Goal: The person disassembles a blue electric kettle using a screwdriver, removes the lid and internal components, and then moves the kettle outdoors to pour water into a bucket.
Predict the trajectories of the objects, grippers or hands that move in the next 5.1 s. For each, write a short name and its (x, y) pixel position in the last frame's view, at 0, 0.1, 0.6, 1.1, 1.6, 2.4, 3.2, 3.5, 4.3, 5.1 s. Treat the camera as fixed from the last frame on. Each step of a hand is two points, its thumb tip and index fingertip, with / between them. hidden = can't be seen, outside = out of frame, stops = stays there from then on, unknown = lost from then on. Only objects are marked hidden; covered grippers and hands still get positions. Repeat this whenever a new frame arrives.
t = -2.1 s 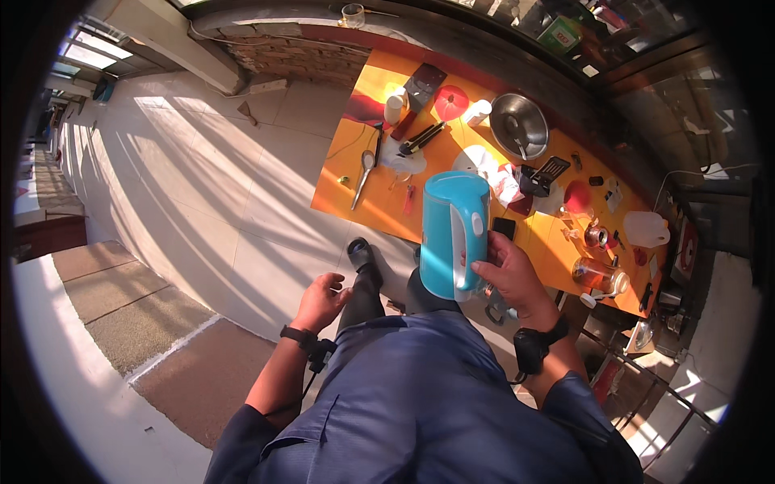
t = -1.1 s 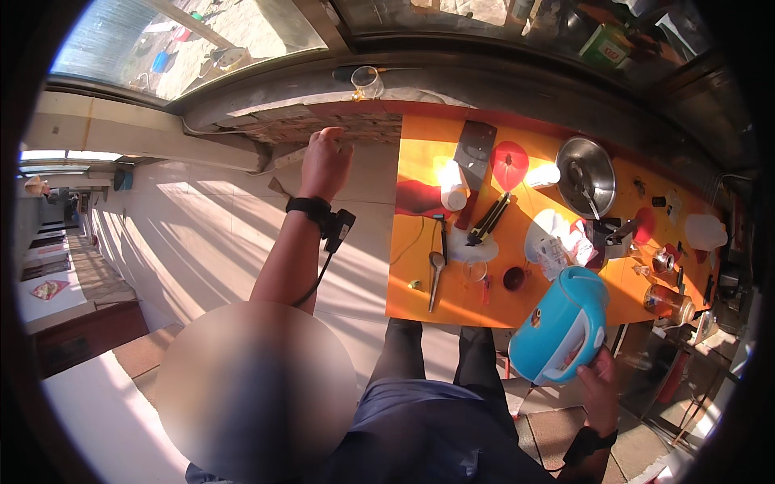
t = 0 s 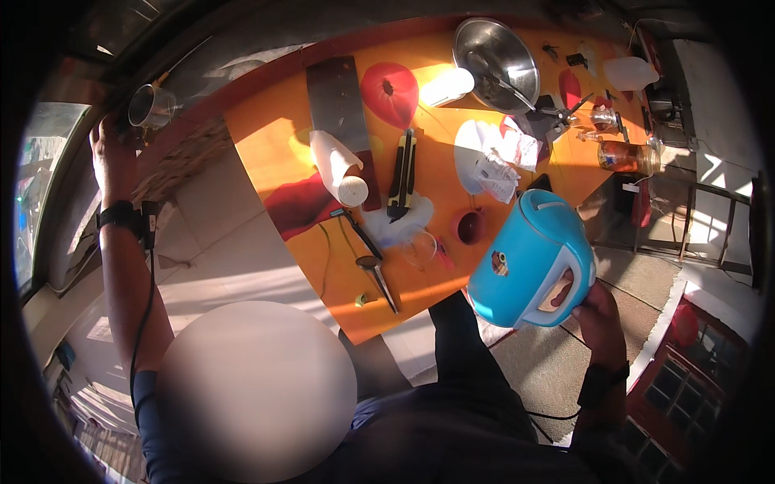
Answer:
blue electric kettle: (530, 260) (531, 259) (547, 259) (557, 247) (568, 232) (552, 225) (552, 220) (559, 247) (551, 239) (546, 238)
green and yellow screwdriver: (160, 80) (161, 81) (121, 153) (136, 272) (288, 387) (471, 373) (489, 370) (473, 378) (476, 360) (436, 312)
blue kettle lid with handle cover: (566, 227) (567, 225) (583, 229) (595, 215) (614, 210) (601, 205) (601, 201) (609, 241) (586, 266) (591, 260)
left hand: (129, 128)/(115, 111) (127, 129)/(115, 111) (111, 182)/(102, 172) (144, 295)/(135, 294) (292, 404)/(278, 396) (450, 396)/(430, 391) (474, 390)/(457, 389) (456, 397)/(440, 394) (445, 383)/(431, 378) (430, 324)/(418, 325)
right hand: (576, 312)/(568, 276) (576, 310)/(567, 273) (583, 302)/(575, 269) (588, 277)/(575, 250) (590, 255)/(576, 222) (584, 222)/(571, 193) (586, 222)/(572, 196) (576, 271)/(570, 239) (539, 292)/(536, 280) (510, 258)/(508, 259)

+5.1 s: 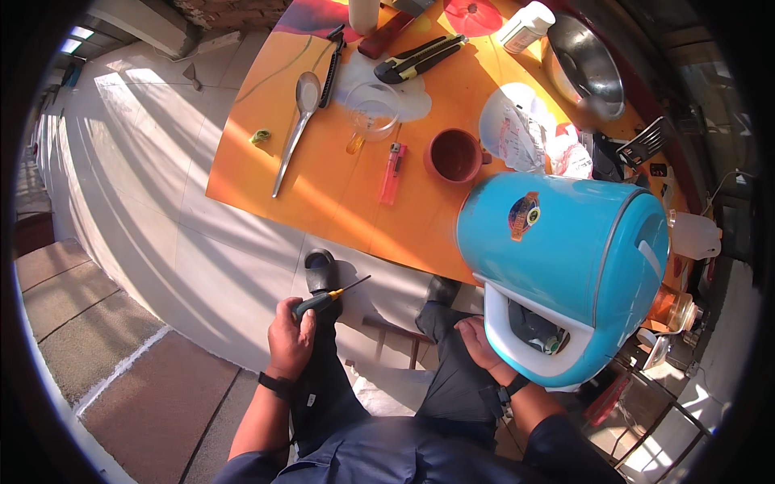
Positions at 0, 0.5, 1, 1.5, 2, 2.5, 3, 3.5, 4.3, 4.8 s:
blue electric kettle: (559, 260) (559, 260) (559, 260) (559, 260) (559, 260) (539, 265) (524, 272) (516, 281) (512, 294) (510, 305)
green and yellow screwdriver: (328, 298) (337, 273) (338, 261) (345, 274) (326, 310) (353, 383) (382, 370) (386, 372) (393, 371) (393, 367)
blue kettle lid with handle cover: (630, 302) (630, 302) (630, 302) (630, 302) (630, 302) (598, 304) (553, 294) (549, 310) (537, 330) (523, 342)
left hand: (310, 310)/(298, 299) (324, 283)/(310, 272) (330, 268)/(321, 256) (326, 283)/(316, 273) (292, 334)/(286, 319) (323, 399)/(303, 386) (371, 373)/(346, 363) (387, 372)/(362, 370) (383, 369)/(381, 377) (389, 370)/(374, 367)
right hand: (461, 325)/(458, 327) (456, 302)/(454, 298) (445, 291)/(444, 280) (442, 296)/(446, 286) (507, 325)/(532, 299) (487, 303)/(492, 272) (488, 307)/(502, 271) (493, 312)/(502, 279) (486, 310)/(500, 274) (484, 309)/(498, 270)

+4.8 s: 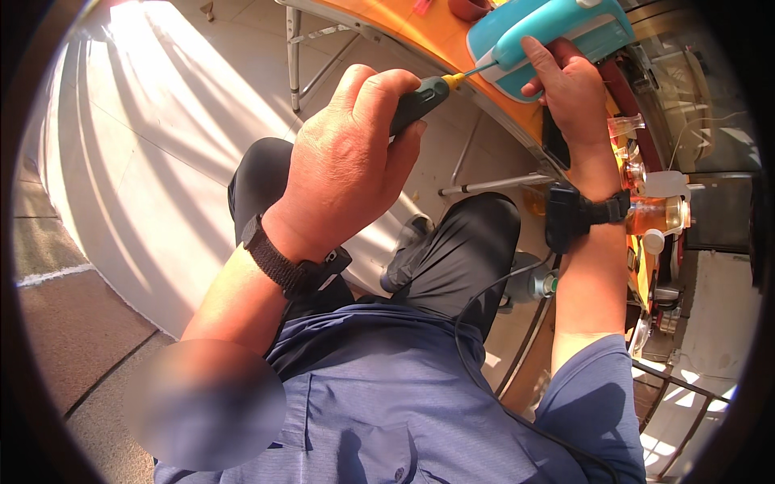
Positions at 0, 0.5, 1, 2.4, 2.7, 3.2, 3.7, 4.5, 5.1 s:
green and yellow screwdriver: (436, 88) (435, 89) (436, 89) (439, 112) (438, 103) (438, 108) (433, 107) (432, 112) (434, 116)
blue kettle lid with handle cover: (567, 12) (556, 18) (553, 23) (569, 30) stops
left hand: (416, 129)/(408, 88) (415, 121)/(402, 73) (416, 120)/(396, 74) (433, 139)/(415, 95) (412, 140)/(393, 101) (426, 143)/(404, 102) (419, 140)/(395, 97) (419, 144)/(397, 105) (421, 151)/(401, 126)
right hand: (523, 38)/(521, 46) (521, 38)/(516, 42) (523, 39)/(519, 43) (455, 99)/(425, 90) (457, 100)/(421, 90) (455, 103)/(423, 98) (440, 103)/(414, 94) (439, 104)/(409, 92) (450, 114)/(423, 100)

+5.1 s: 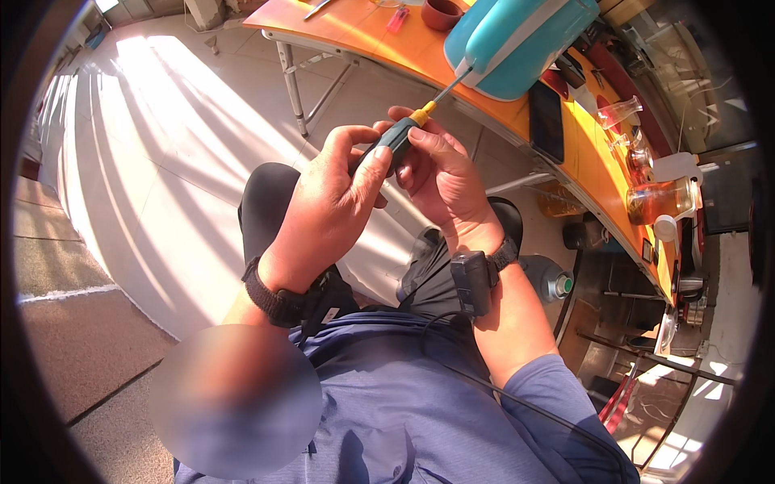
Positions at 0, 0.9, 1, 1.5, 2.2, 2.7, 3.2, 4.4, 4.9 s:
green and yellow screwdriver: (407, 127) (398, 139) (397, 142) (390, 196) (510, 209) (633, 156) (639, 0) outside outside
left hand: (393, 160)/(378, 140) (380, 179)/(368, 157) (373, 179)/(363, 163) (407, 75)/(414, 95) (354, 11)/(351, 13) outside outside outside outside
right hand: (422, 123)/(397, 113) (401, 137)/(387, 133) (395, 146)/(384, 140) (375, 227)/(378, 204) (490, 253)/(491, 227) (619, 203)/(616, 187) (644, 45)/(641, 32) outside outside

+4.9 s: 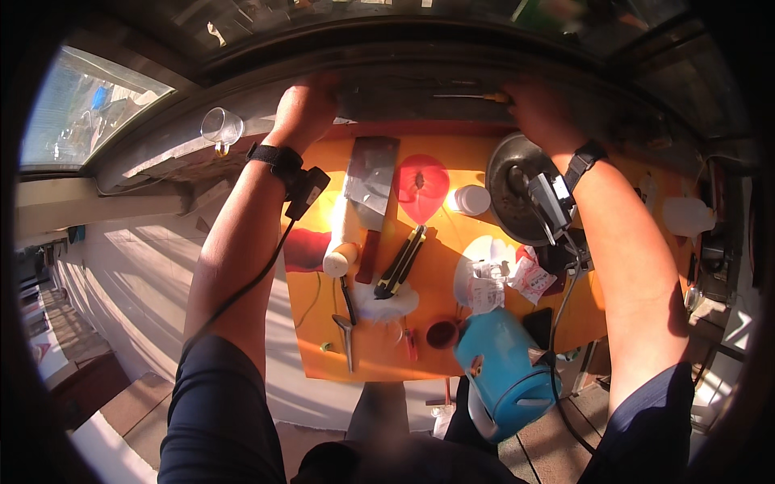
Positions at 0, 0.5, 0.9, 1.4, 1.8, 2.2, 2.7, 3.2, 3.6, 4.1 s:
blue electric kettle: (505, 371) (505, 371) (505, 371) (505, 371) (511, 370) (513, 367) (517, 358) (512, 359) (496, 340) (488, 335)
green and yellow screwdriver: (492, 97) (509, 111) hidden hidden hidden hidden hidden hidden hidden hidden
blue kettle lid with handle cover: (522, 405) (522, 405) (522, 405) (522, 405) (521, 407) (523, 403) (529, 394) (519, 392) (508, 370) (498, 370)
left hand: (336, 92)/(336, 86) (337, 269)/(333, 254) (449, 426)/(436, 415) (487, 402)/(472, 397) (489, 401)/(471, 400) (488, 401)/(471, 401) (483, 395)/(469, 400) (483, 379)/(467, 386) (474, 367)/(455, 366) (473, 361)/(455, 362)
right hand: (518, 112)/(507, 89) (602, 191)/(598, 156) (562, 385)/(560, 365) (507, 391)/(513, 367) (482, 388)/(481, 374) (484, 383)/(485, 369) (491, 378)/(495, 368) (488, 373)/(493, 369) (487, 368)/(493, 359) (470, 359)/(483, 360)

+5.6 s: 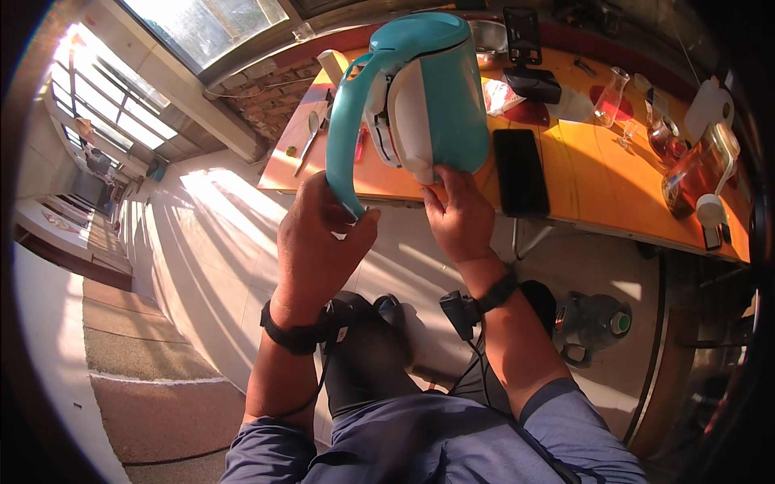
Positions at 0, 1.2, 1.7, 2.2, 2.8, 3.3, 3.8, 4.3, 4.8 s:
blue kettle lid with handle cover: (387, 51) (372, 50) (368, 49) (366, 48) (374, 54) (376, 52) (372, 48) (378, 54) (379, 47)
left hand: (375, 217)/(342, 180) (324, 218)/(307, 172) (312, 207)/(302, 164) (304, 204)/(293, 170) (346, 228)/(320, 205) (355, 130)/(336, 135) (348, 85)/(344, 109) (360, 122)/(353, 122) (362, 98)/(354, 93)
right hand: (425, 192)/(435, 170) (428, 191)/(438, 168) (429, 191)/(438, 169) (429, 191)/(438, 169) (427, 191)/(439, 170) (420, 191)/(430, 173) (422, 189)/(431, 172) (438, 163)/(456, 140) (445, 35)/(459, 21)

